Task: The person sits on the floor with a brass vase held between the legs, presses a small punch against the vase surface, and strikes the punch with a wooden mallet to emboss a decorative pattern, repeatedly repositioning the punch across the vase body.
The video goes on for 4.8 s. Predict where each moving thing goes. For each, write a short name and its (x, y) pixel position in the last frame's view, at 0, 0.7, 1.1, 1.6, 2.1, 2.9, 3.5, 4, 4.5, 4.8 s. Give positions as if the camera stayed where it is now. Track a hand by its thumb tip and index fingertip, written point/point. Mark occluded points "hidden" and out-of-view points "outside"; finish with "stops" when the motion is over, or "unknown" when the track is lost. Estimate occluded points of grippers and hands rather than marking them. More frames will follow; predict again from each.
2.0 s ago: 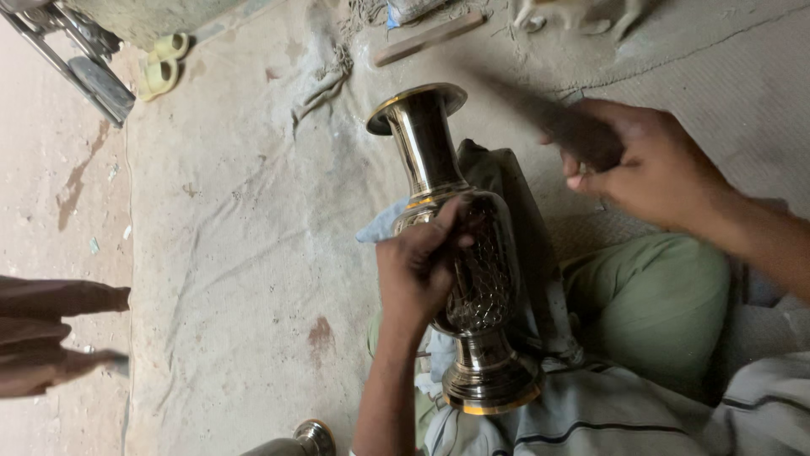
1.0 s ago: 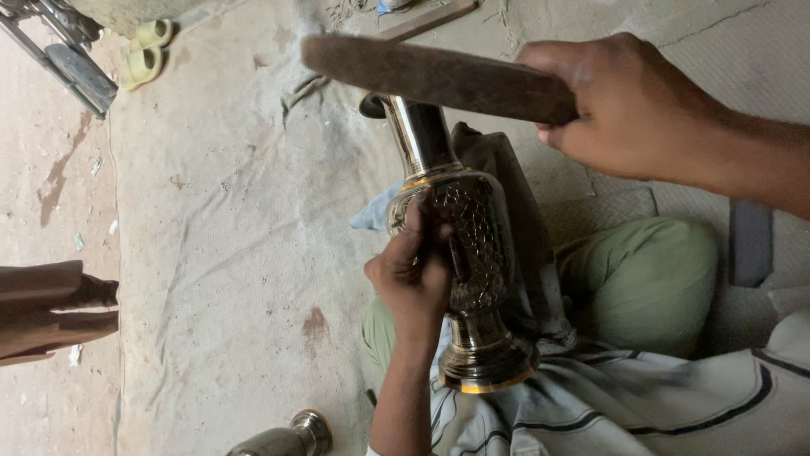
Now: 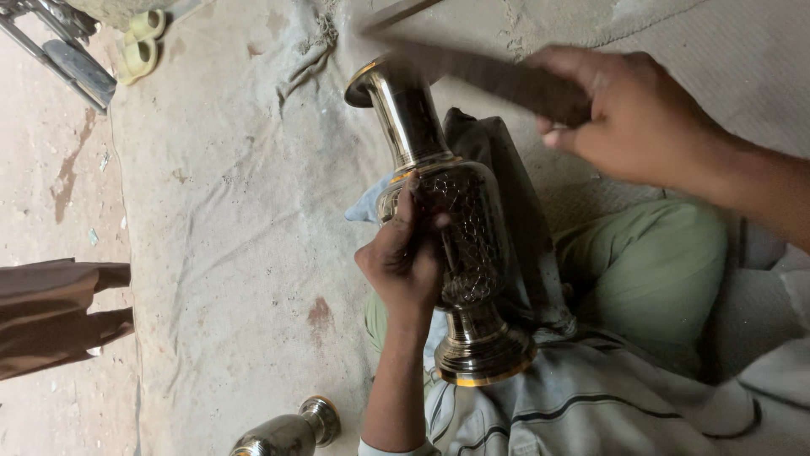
wooden mallet stick: (513, 81) (575, 198) (569, 208) (548, 148) (488, 136) (599, 180) (571, 154) (533, 152) (556, 182) (640, 175)
small metal punch with red band: (421, 212) (465, 212) (453, 210) (433, 221) (414, 232) (481, 220) (464, 222) (426, 242) (457, 230) (491, 235)
left hand: (428, 220)/(414, 178) (441, 232)/(476, 186) (453, 227)/(459, 176) (431, 219)/(446, 197) (422, 235)/(402, 210) (453, 248)/(491, 195) (443, 241)/(464, 201) (432, 250)/(413, 217) (454, 237)/(465, 198) (449, 267)/(494, 220)
right hand: (559, 138)/(543, 109) (620, 222)/(606, 187) (586, 233)/(593, 196) (588, 155)/(550, 129) (582, 147)/(518, 123) (601, 205)/(609, 167) (595, 189)/(594, 164) (593, 148)/(563, 144) (607, 194)/(568, 155) (591, 239)/(602, 230)

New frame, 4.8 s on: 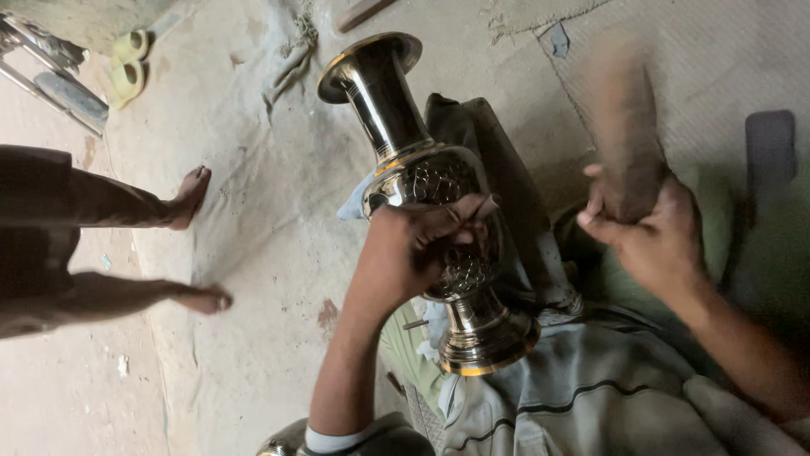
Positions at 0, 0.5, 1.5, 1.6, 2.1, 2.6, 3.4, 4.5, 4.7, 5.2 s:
wooden mallet stick: (626, 139) (572, 243) (505, 156) (519, 139) (576, 143) (581, 202) (644, 236) (481, 147) (467, 128) (424, 148)
small metal punch with red band: (475, 219) (475, 246) (395, 258) (388, 241) (451, 225) (478, 240) (467, 256) (378, 265) (367, 257) (373, 247)
left hand: (436, 256)/(476, 203) (438, 260)/(479, 254) (413, 256)/(400, 247) (403, 242)/(383, 223) (441, 245)/(453, 194) (444, 262)/(484, 222) (439, 267)/(477, 245) (392, 271)/(360, 247) (384, 261)/(346, 238) (389, 253)/(363, 234)
right hand: (582, 213)/(592, 202) (600, 252)/(589, 227) (533, 155)/(510, 145) (579, 163)/(535, 116) (572, 214)/(569, 169) (591, 246)/(605, 214) (585, 242)/(595, 245) (532, 161)/(485, 137) (493, 134)/(437, 112) (468, 144)/(406, 130)

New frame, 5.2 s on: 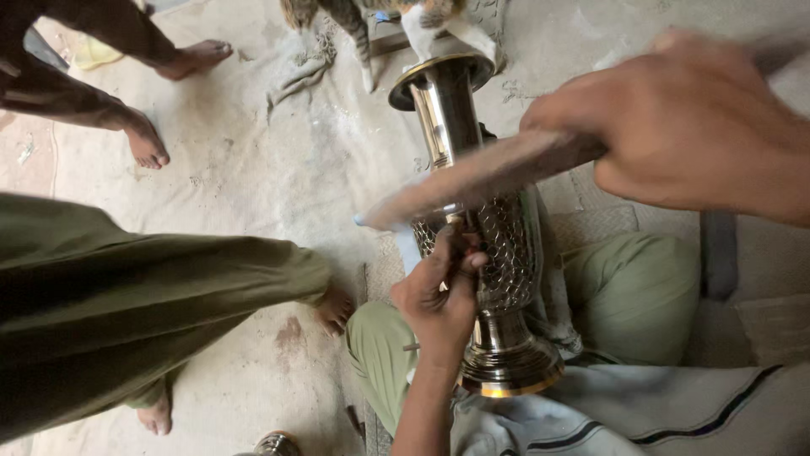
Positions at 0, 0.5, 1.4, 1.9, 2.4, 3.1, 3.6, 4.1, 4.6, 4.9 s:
wooden mallet stick: (557, 149) (602, 177) (579, 177) (503, 98) (541, 86) (601, 217) (565, 113) (456, 45) (589, 174) (586, 198)
small metal punch with red band: (461, 241) (503, 230) (473, 236) (431, 242) (462, 229) (493, 238) (450, 234) (427, 234) (470, 230) (490, 229)
left hand: (473, 250)/(456, 225) (486, 256)/(509, 201) (465, 257)/(477, 209) (454, 248)/(411, 218) (464, 250)/(458, 207) (466, 255)/(505, 221) (460, 248)/(450, 208) (449, 238)/(407, 212) (471, 242)/(476, 207) (477, 249)/(498, 214)
right hand: (607, 151)/(541, 130) (618, 218)/(630, 201) (638, 195)/(588, 160) (561, 108)/(491, 79) (590, 165)/(586, 140) (620, 235)/(619, 201) (590, 170)/(567, 122) (498, 114)/(466, 71) (627, 187)/(603, 160) (615, 233)/(607, 201)

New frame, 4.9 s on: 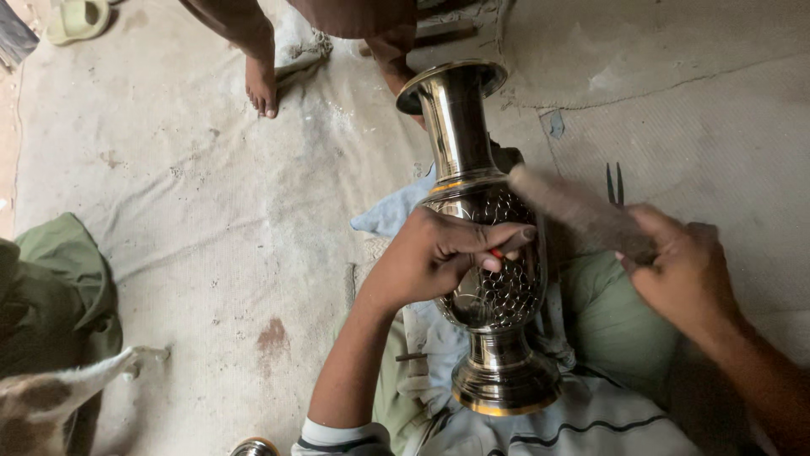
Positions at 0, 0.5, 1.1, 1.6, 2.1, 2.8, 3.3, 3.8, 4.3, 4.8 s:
wooden mallet stick: (595, 215) (605, 230) (549, 109) (635, 169) (693, 265) (637, 249) (730, 132) (619, 131) (588, 118) (637, 213)
small metal punch with red band: (508, 247) (494, 248) (451, 233) (504, 230) (525, 256) (526, 251) (493, 231) (459, 226) (477, 217) (536, 231)
left hand: (491, 267)/(517, 232) (482, 255)/(511, 227) (468, 242)/(429, 212) (490, 252)/(509, 211) (476, 258)/(536, 244) (478, 255)/(541, 242) (484, 247)/(504, 210) (477, 235)/(442, 202) (491, 231)/(472, 196) (508, 248)/(547, 212)
right hand: (623, 252)/(616, 220) (651, 244)/(644, 224) (622, 129)/(548, 89) (644, 208)/(639, 160) (628, 259)/(644, 259) (642, 270)/(662, 245) (649, 219)/(672, 197) (634, 152)/(592, 108) (648, 148)/(605, 110) (642, 234)/(652, 202)

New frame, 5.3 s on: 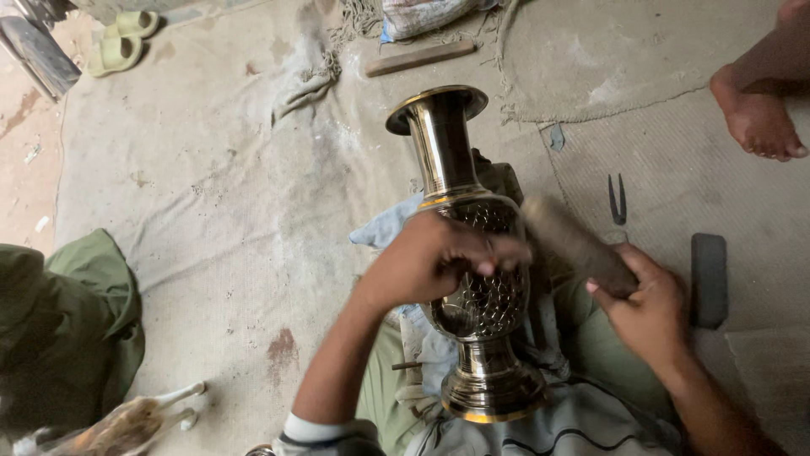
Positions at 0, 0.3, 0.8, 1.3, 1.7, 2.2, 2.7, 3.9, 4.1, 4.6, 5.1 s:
wooden mallet stick: (585, 250) (582, 197) (524, 123) (563, 82) (634, 172) (664, 179) (673, 208) (806, 342) (756, 319) outside (639, 324)
small metal punch with red band: (504, 257) (458, 233) (440, 242) (464, 233) (512, 238) (521, 247) (530, 249) (365, 327) (370, 326) (355, 330) (363, 295)
left hand: (465, 266)/(496, 271) (470, 251)/(451, 214) (450, 250)/(424, 224) (479, 249)/(461, 209) (492, 253)/(518, 223) (485, 269)/(527, 228) (503, 263)/(542, 243) (381, 337)/(358, 310) (387, 338)/(363, 309) (374, 343)/(352, 317) (379, 307)/(359, 282)
right hand: (590, 288)/(601, 270) (611, 233)/(612, 187) (577, 144)/(535, 125) (603, 169)/(576, 125) (634, 237)/(626, 196) (623, 241)/(634, 207) (617, 267)/(626, 238) outside/(669, 435) outside (759, 380)/(715, 422) outside/(612, 424)

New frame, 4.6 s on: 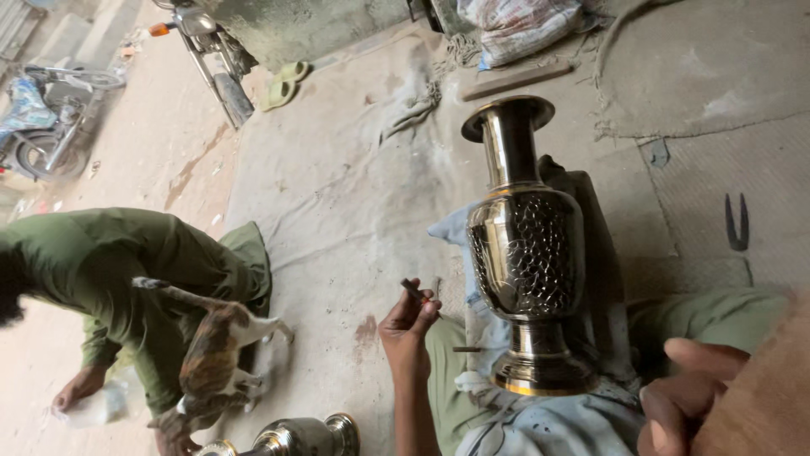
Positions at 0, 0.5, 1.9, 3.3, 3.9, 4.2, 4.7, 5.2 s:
wooden mallet stick: (766, 399) (619, 256) (738, 263) (612, 160) (712, 192) (641, 226) (551, 123) (586, 176)
small metal punch with red band: (418, 293) (427, 266) (410, 222) (507, 238) (541, 240) (526, 239) (485, 247) (481, 257)
left hand: (431, 305)/(417, 283) (439, 276)/(425, 256) (425, 231)/(413, 211) (507, 249)/(507, 222) (531, 259)/(543, 240) (517, 252)/(535, 218) (492, 260)/(478, 226) (490, 265)/(463, 235)
right hand: (765, 333)/(700, 356) (680, 387)/(592, 339) (658, 273)/(703, 251) (644, 193)/(621, 161) (647, 263)/(653, 214) (671, 252)/(656, 218) (603, 188)/(571, 156) (615, 181)/(570, 163)

